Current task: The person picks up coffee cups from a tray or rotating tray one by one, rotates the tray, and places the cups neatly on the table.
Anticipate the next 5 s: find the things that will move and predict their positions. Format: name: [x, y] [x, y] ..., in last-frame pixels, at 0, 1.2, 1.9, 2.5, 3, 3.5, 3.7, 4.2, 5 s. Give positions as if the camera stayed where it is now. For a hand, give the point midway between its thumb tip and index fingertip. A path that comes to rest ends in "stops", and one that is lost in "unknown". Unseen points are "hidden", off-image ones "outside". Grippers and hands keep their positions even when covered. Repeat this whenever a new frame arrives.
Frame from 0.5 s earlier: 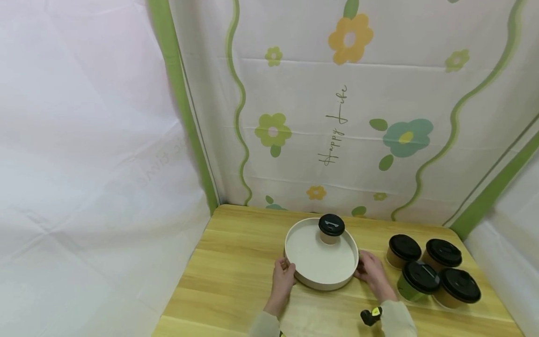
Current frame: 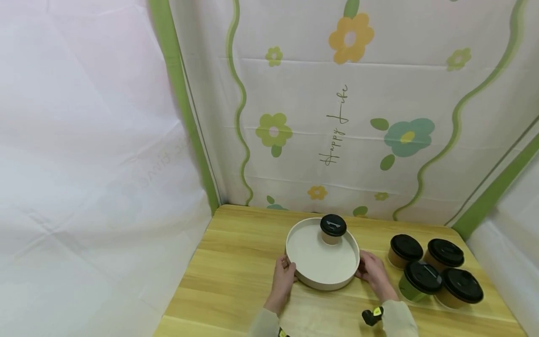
left hand: [291, 261] [292, 265] [292, 261] [288, 249] [288, 256] [294, 264] [292, 263] [288, 251] [288, 250]
right hand: [358, 255] [358, 255] [359, 255] [360, 257] [359, 257] [360, 258] [360, 257] [361, 258] [365, 234]

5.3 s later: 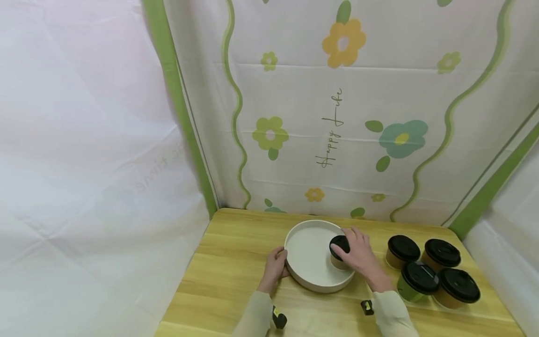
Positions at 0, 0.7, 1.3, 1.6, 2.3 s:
small brown coffee cup with black lid: [342, 252] [342, 252] [353, 244] [365, 244] [377, 254]
right hand: [340, 239] [337, 245] [352, 238] [366, 237] [375, 246]

